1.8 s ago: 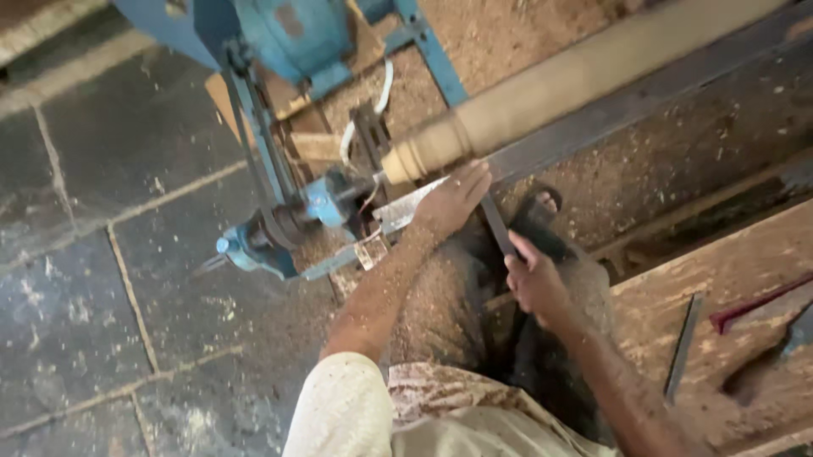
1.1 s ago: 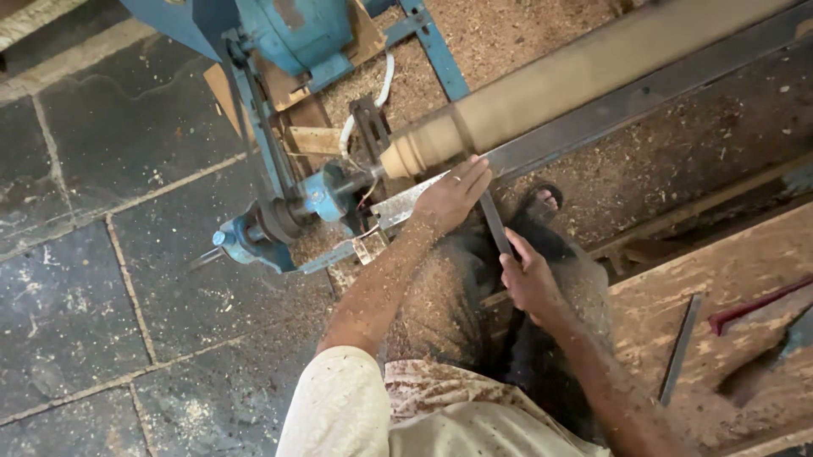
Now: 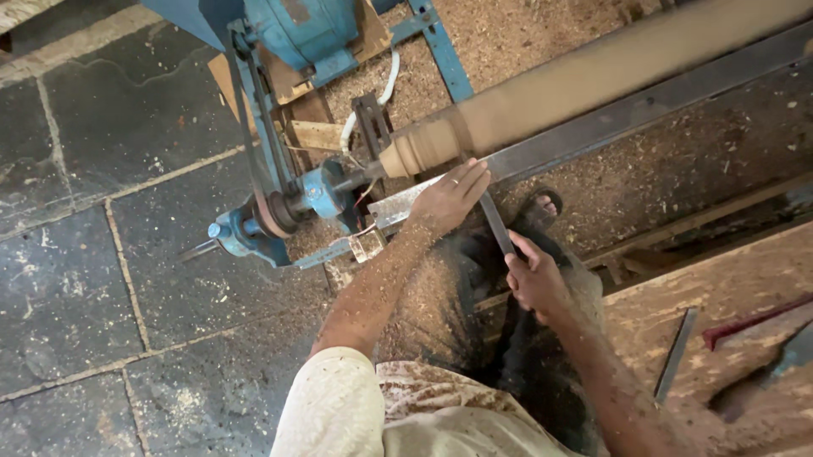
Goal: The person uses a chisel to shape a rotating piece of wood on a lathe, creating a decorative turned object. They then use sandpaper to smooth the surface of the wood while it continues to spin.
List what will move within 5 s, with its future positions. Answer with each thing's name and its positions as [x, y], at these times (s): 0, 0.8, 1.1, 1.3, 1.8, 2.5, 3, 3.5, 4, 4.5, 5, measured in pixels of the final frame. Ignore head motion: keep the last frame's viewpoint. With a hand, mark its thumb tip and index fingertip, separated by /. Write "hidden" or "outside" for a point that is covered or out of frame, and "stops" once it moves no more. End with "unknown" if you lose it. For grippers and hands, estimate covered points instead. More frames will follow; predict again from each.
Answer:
dark flat turning chisel: [497, 225] [487, 231] [492, 230] [494, 231] [495, 226] [494, 229] [485, 231] [480, 231] [479, 231] [481, 227] [505, 235]
left hand: [469, 200]/[484, 172] [470, 204]/[486, 178] [470, 203]/[485, 177] [469, 202]/[484, 176] [465, 201]/[484, 173] [465, 207]/[479, 176] [473, 200]/[477, 176] [474, 202]/[475, 175] [470, 200]/[477, 175] [468, 201]/[477, 175] [472, 282]/[469, 245]
right hand: [506, 257]/[502, 234] [489, 269]/[494, 242] [496, 266]/[495, 240] [500, 265]/[500, 240] [508, 263]/[506, 238] [510, 260]/[506, 242] [495, 265]/[492, 245] [488, 265]/[488, 246] [484, 270]/[487, 247] [484, 259]/[486, 238] [507, 275]/[510, 245]

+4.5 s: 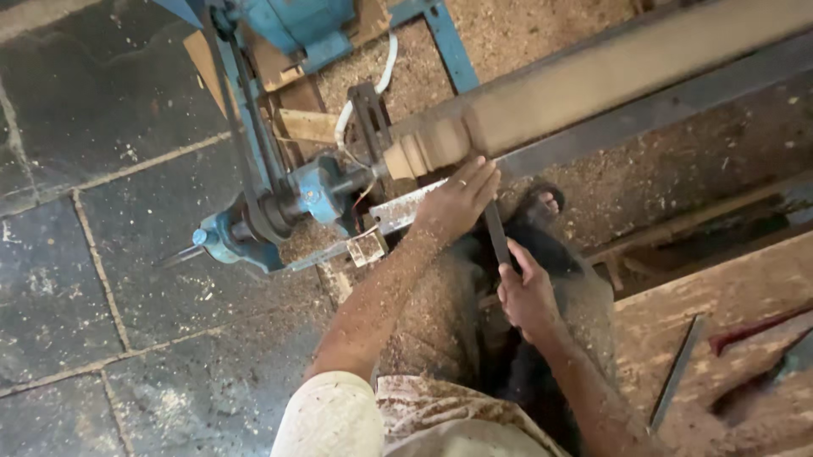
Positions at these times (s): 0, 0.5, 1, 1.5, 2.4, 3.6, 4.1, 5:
dark flat turning chisel: [495, 230] [521, 239] [496, 235] [481, 242] [480, 239] [482, 239] [485, 234] [485, 233]
left hand: [481, 201]/[492, 175] [488, 288]/[486, 250] [503, 265]/[506, 246] [462, 217]/[489, 191] [457, 212]/[478, 182] [456, 214]/[470, 185] [453, 212]/[464, 184] [448, 215]/[462, 186]
right hand: [501, 265]/[500, 240] [523, 280]/[526, 248] [513, 303]/[525, 265] [487, 288]/[490, 260] [486, 280]/[487, 253] [489, 280]/[490, 253] [504, 274]/[502, 247] [505, 268]/[503, 239]

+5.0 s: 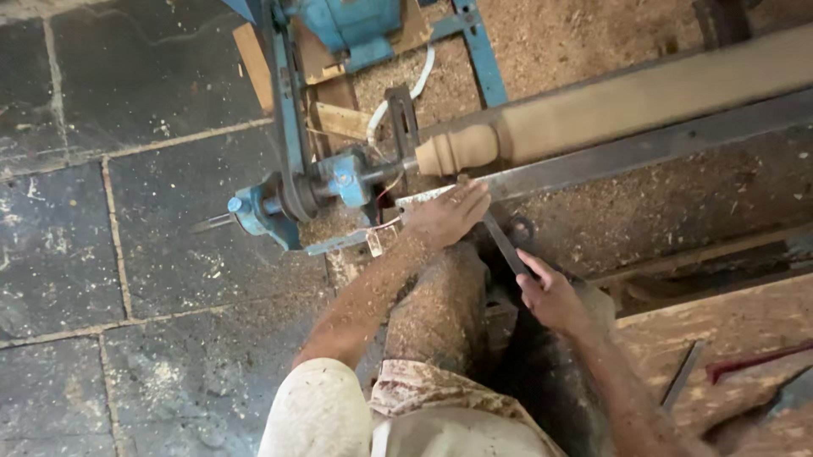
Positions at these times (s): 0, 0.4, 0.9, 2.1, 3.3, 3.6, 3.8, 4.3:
dark flat turning chisel: [503, 241] [501, 241] [498, 243] [484, 251] [497, 246] [501, 243] [505, 242] [505, 236]
right hand: [519, 276]/[518, 249] [514, 278]/[513, 251] [510, 278]/[510, 252] [478, 283]/[486, 263] [506, 288]/[506, 258] [515, 287]/[514, 258] [522, 284]/[520, 253] [521, 279]/[519, 249]

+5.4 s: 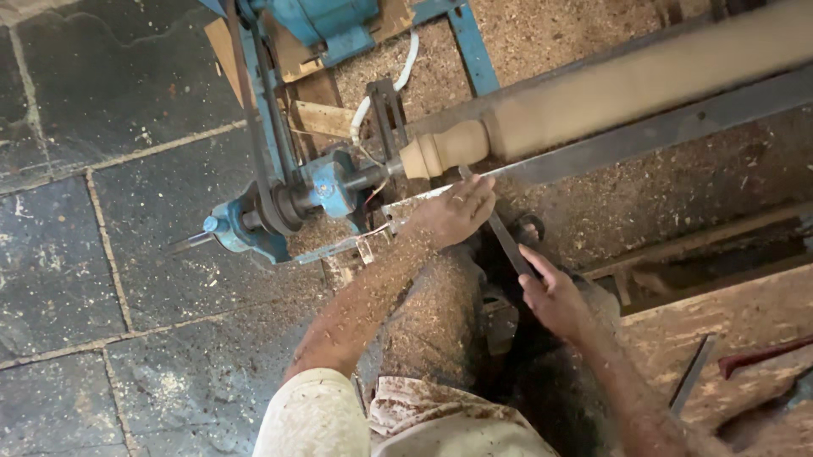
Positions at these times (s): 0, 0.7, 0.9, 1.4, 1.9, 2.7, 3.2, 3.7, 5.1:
dark flat turning chisel: [506, 239] [496, 240] [499, 241] [500, 237] [507, 235] [520, 220] [498, 237] [497, 237] [482, 245]
right hand: [524, 279]/[520, 247] [503, 288]/[507, 258] [509, 284]/[509, 253] [517, 283]/[515, 253] [528, 276]/[524, 244] [548, 245]/[538, 221] [520, 279]/[517, 248] [515, 279]/[514, 247] [474, 282]/[485, 258]

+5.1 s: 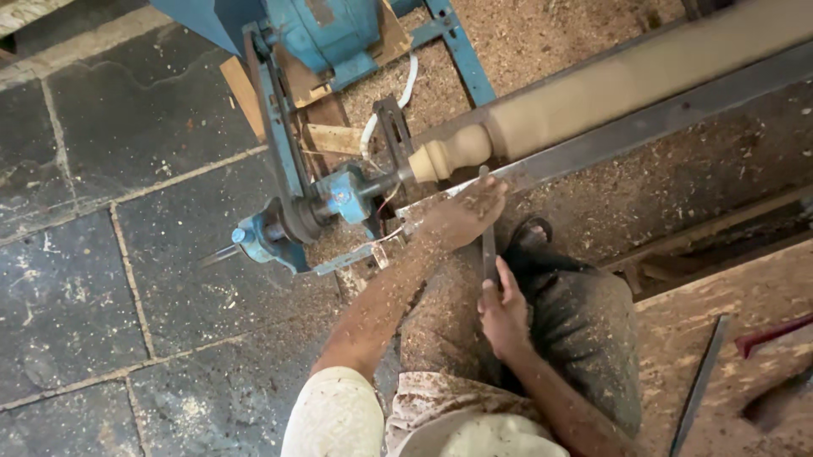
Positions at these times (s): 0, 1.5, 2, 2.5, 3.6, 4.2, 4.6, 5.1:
dark flat turning chisel: [489, 245] [504, 236] [508, 229] [517, 223] [504, 244] [501, 242] [503, 241] [510, 237]
right hand: [483, 281]/[493, 258] [525, 277]/[521, 248] [532, 265]/[525, 237] [544, 245]/[535, 223] [509, 284]/[510, 258] [513, 291]/[512, 262] [524, 288]/[519, 262] [536, 278]/[532, 247]

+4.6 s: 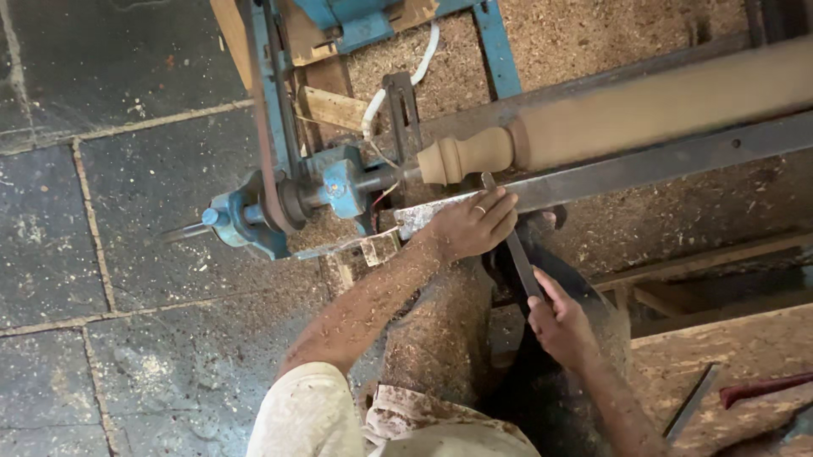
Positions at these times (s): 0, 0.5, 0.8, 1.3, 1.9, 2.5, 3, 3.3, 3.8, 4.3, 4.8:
dark flat turning chisel: [517, 251] [525, 248] [531, 243] [553, 248] hidden hidden hidden hidden hidden hidden hidden
narrow steel turning chisel: [691, 402] [691, 402] [691, 402] [691, 402] [766, 440] [747, 413] [554, 286] [493, 221] [513, 206] stops
left hand: [505, 226]/[509, 209] [507, 223]/[509, 204] [503, 225]/[510, 202] [469, 255]/[491, 227] [437, 330]/[428, 298] [431, 272]/[409, 239] [523, 221]/[516, 170] [471, 229]/[501, 206] [478, 215]/[507, 191] stops
right hand: [532, 302]/[529, 273] [547, 295]/[545, 259] [555, 286]/[550, 255] [582, 294]/[583, 264] [640, 417]/[657, 413] [674, 389]/[678, 400] [544, 338]/[539, 332] [479, 267]/[465, 266] [465, 259]/[483, 233] [469, 254]/[486, 230] [472, 256]/[487, 230]

